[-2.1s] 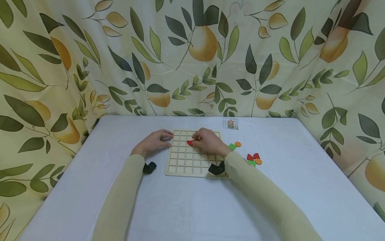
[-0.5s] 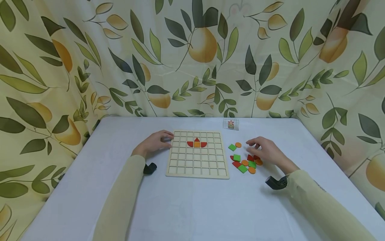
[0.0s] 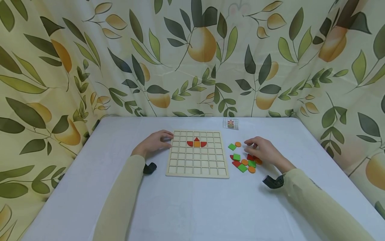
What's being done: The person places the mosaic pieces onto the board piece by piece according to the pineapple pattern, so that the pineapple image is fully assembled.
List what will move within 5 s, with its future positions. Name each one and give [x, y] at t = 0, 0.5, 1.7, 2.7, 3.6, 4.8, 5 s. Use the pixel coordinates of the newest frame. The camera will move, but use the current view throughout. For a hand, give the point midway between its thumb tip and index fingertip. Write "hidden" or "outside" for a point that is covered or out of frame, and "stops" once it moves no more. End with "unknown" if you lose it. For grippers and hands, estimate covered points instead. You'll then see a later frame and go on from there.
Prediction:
orange round mosaic piece: [238, 144] [238, 144] [230, 141] [198, 150] stops
right hand: [251, 147] [246, 145] [235, 141] [203, 149] [202, 149] [245, 143] [246, 144]

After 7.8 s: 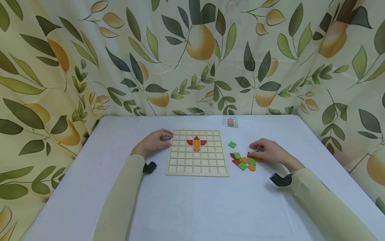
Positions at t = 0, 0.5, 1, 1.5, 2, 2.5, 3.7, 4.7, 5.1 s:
red petal mosaic piece: [250, 155] [248, 152] [248, 149] [247, 148] [246, 148] [245, 148] stops
right hand: [256, 150] [252, 152] [252, 148] [254, 149] [253, 150] [251, 149] [249, 149] stops

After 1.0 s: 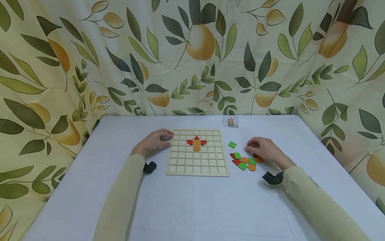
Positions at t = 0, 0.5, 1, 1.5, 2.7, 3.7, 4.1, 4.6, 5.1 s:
red petal mosaic piece: [248, 149] [247, 148] [246, 148] [245, 148] [240, 148] [242, 148] [243, 147] [242, 147] [241, 144]
right hand: [252, 148] [254, 150] [253, 150] [252, 149] [249, 149] [247, 149] [247, 149] [247, 148] [245, 146]

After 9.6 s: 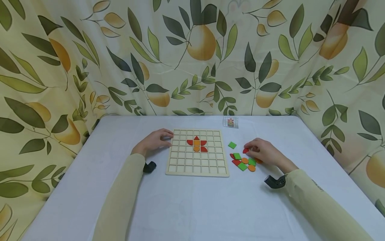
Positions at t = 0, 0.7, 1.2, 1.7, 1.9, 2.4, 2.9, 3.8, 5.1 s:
red petal mosaic piece: [246, 151] [229, 143] [193, 147] [190, 148] stops
right hand: [252, 151] [234, 144] [199, 148] [196, 149] [196, 149] [195, 149] [204, 146] [243, 145] [239, 147]

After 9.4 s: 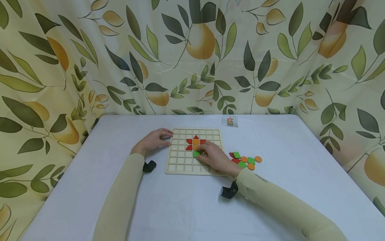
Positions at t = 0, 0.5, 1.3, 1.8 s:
right hand: [203, 155] [203, 155] [236, 151] [264, 153]

